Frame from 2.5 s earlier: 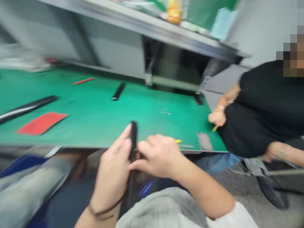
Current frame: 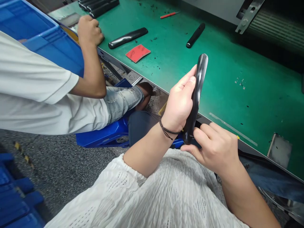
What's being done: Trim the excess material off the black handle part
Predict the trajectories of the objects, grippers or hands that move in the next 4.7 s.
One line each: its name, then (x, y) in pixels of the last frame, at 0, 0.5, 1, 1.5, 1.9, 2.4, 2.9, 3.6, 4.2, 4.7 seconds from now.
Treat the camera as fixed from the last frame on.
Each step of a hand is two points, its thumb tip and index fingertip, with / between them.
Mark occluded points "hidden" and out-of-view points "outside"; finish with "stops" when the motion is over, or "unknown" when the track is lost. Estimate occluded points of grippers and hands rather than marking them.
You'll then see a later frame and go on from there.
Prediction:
black handle part: (195, 99) (187, 101) (180, 97) (178, 98) (189, 133) (183, 136) (185, 131) (186, 137) (187, 141) (187, 142)
yellow trimming knife: (235, 137) (237, 135) (219, 134) (203, 134) (205, 137) (219, 137) (234, 137) (244, 133) (255, 129) (243, 133)
left hand: (194, 74)/(196, 65) (181, 79)/(184, 73) (172, 76)/(175, 70) (167, 77)/(166, 69) (186, 128)/(185, 131) (183, 123)/(180, 132) (181, 118)/(181, 132) (195, 128)/(190, 136) (194, 125)/(193, 135) (195, 119)/(197, 132)
right hand: (180, 145)/(199, 142) (184, 138)/(202, 142) (220, 126)/(208, 111) (188, 132)/(192, 131) (189, 140)/(192, 139) (178, 149)/(190, 143) (181, 142)/(193, 134) (198, 132)/(204, 128) (197, 125)/(209, 129) (194, 128)/(204, 131)

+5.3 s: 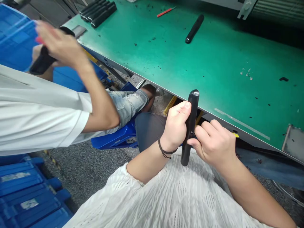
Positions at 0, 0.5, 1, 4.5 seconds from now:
black handle part: (190, 128) (184, 114) (174, 102) (175, 116)
yellow trimming knife: (235, 135) (228, 132) (224, 130) hidden
left hand: (192, 100)/(193, 115) (179, 74)/(188, 96) (157, 60)/(174, 82) (172, 107)/(173, 115)
right hand: (188, 138)/(201, 139) (181, 143)/(196, 141) (176, 140)/(194, 140) (198, 125)/(192, 125)

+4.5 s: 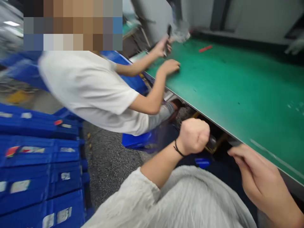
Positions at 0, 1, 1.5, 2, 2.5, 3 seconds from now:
black handle part: (210, 142) (222, 149) (220, 141) (224, 146) (230, 145) (222, 159)
yellow trimming knife: hidden hidden (241, 148) (261, 152) (288, 158) (249, 144)
left hand: (210, 133)/(206, 140) (219, 136)/(209, 143) (216, 127)/(205, 143) (221, 130)/(208, 146) (231, 133)/(218, 150) (236, 144)/(224, 158)
right hand: (235, 159)/(228, 156) (217, 158)/(234, 167) (233, 152)/(239, 156) (219, 152)/(238, 158) (224, 151)/(241, 159) (238, 153)/(249, 152)

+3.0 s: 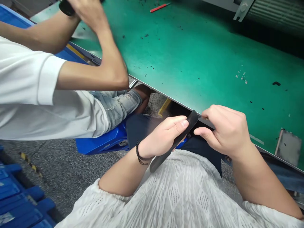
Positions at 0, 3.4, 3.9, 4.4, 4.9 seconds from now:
black handle part: (175, 141) (198, 27) stops
yellow trimming knife: (203, 117) hidden hidden hidden (216, 148)
left hand: (191, 119)/(183, 137) (147, 139)/(146, 133) (149, 128)/(151, 128) (146, 129)/(147, 126) (141, 123)/(143, 123)

